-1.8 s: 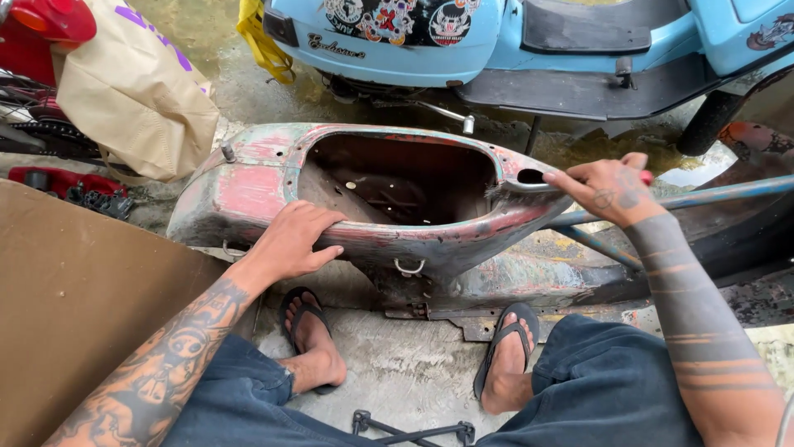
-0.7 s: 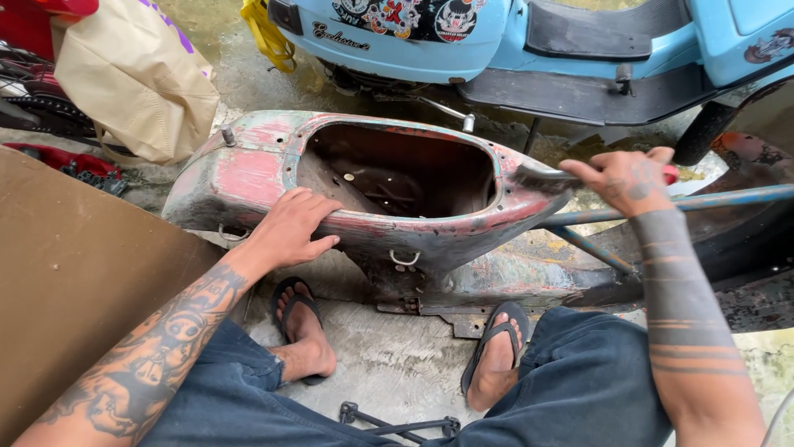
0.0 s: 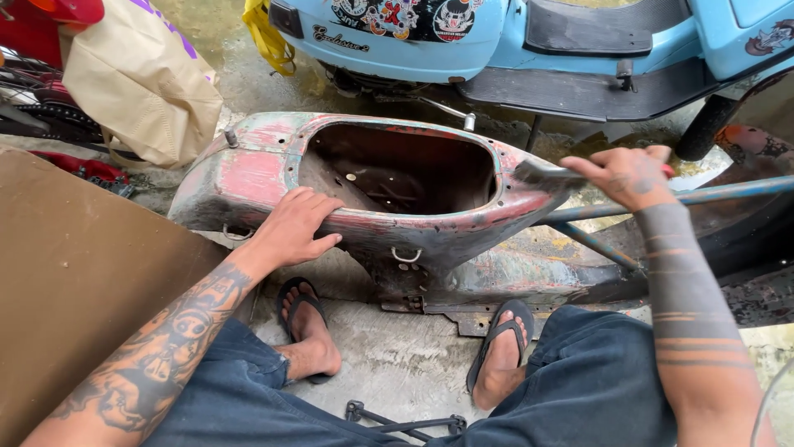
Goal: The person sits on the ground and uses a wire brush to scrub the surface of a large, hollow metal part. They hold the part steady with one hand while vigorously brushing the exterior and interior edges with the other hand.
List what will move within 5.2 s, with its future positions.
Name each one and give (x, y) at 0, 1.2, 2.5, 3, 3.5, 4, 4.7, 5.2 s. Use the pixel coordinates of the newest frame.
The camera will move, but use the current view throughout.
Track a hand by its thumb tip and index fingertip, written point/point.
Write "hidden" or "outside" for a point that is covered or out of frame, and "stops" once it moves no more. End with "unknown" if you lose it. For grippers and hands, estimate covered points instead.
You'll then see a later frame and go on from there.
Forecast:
wire brush with red handle: (586, 175) (567, 179) (582, 165) (588, 170) (561, 177) (581, 168) (582, 170) (592, 171)
right hand: (559, 159)/(602, 192) (541, 166)/(585, 193) (559, 154)/(594, 177) (569, 160)/(605, 182) (537, 171)/(588, 185) (556, 155)/(603, 180) (555, 163)/(597, 185) (570, 156)/(613, 187)

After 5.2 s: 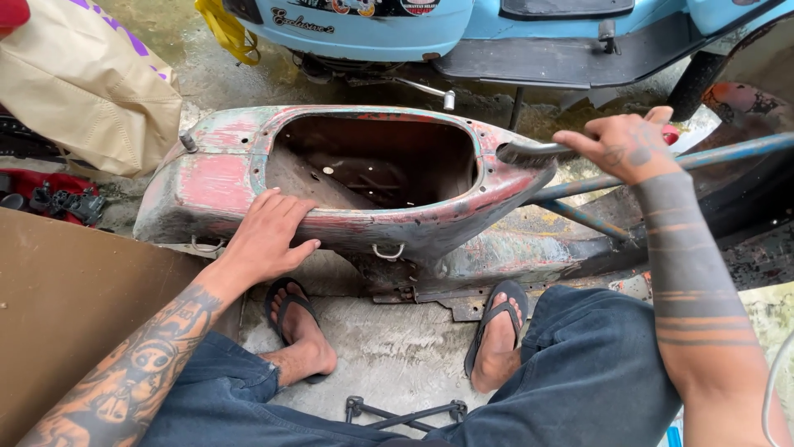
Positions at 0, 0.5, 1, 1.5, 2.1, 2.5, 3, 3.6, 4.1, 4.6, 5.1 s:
wire brush with red handle: (576, 148) (551, 158) (569, 146) (569, 149) (577, 146) (573, 145) (542, 158) (566, 144) (551, 153) (568, 146) (571, 147)
right hand: (552, 133)/(600, 162) (529, 156)/(576, 169) (544, 137)/(590, 159) (543, 139)/(588, 163) (555, 133)/(604, 158) (551, 132)/(595, 158) (520, 154)/(570, 166) (543, 132)/(589, 157) (524, 149)/(575, 165) (540, 140)/(594, 157) (542, 137)/(591, 159)

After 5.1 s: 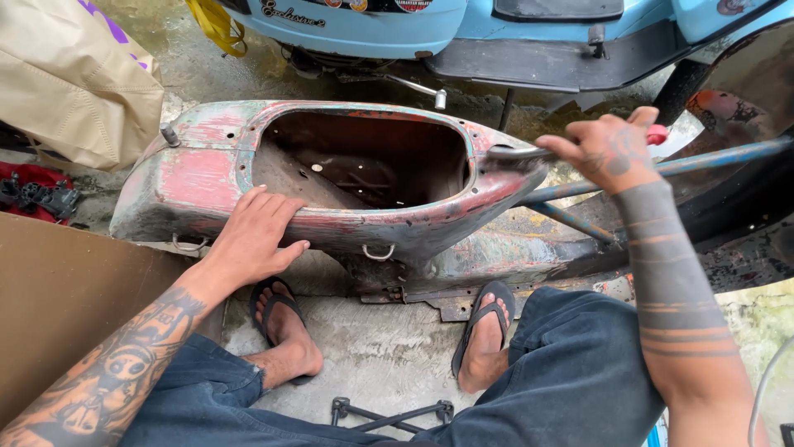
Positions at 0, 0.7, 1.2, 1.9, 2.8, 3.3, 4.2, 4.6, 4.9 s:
wire brush with red handle: (563, 150) (566, 150) (545, 156) (553, 166) (575, 170) (517, 227) (493, 249) (523, 223) (485, 262)
right hand: (535, 139)/(583, 163) (542, 135)/(584, 164) (526, 146)/(562, 163) (531, 163)/(578, 175) (572, 191)/(568, 195) (507, 231)/(507, 230) (478, 262)/(486, 253) (514, 230)/(509, 227) (491, 248)/(492, 246)

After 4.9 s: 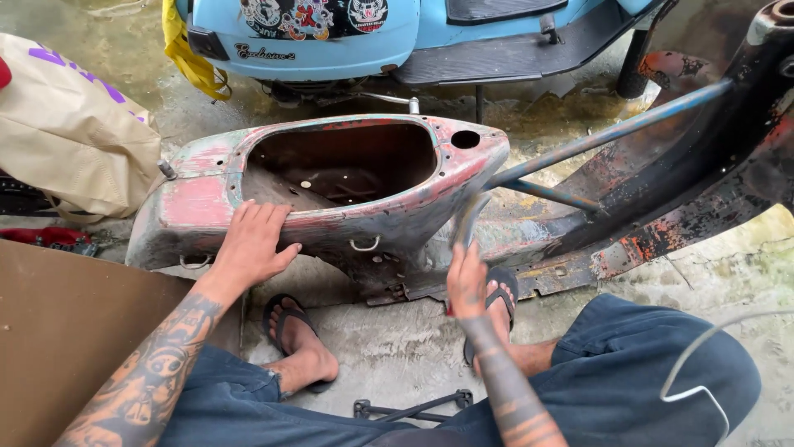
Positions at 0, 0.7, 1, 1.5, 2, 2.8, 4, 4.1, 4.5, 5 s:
wire brush with red handle: (464, 238) (457, 252) (499, 189) (458, 236) (391, 289) (418, 265) (406, 272) (401, 246) (398, 277) (396, 271)
right hand: (465, 223)/(469, 223) (442, 267)/(450, 259) (490, 200)/(486, 204) (446, 247)/(452, 249) (388, 311)/(398, 300) (409, 283)/(419, 276) (396, 282)/(401, 284) (398, 253)/(402, 259) (384, 293)/(392, 292) (389, 288)/(395, 290)

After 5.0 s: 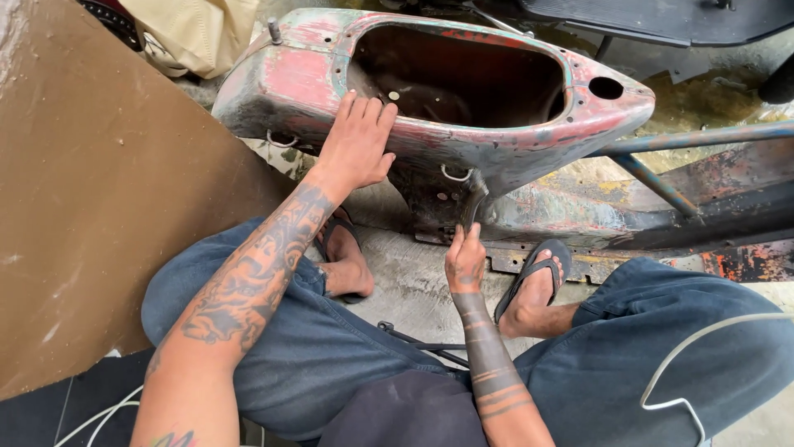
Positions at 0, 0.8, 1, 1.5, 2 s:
wire brush with red handle: (470, 215) (466, 235) (515, 216) (477, 237) (508, 208)
right hand: (458, 230)/(462, 233) (455, 253)/(459, 256) (508, 223)/(488, 239) (474, 251)/(473, 265) (507, 228)/(510, 236)

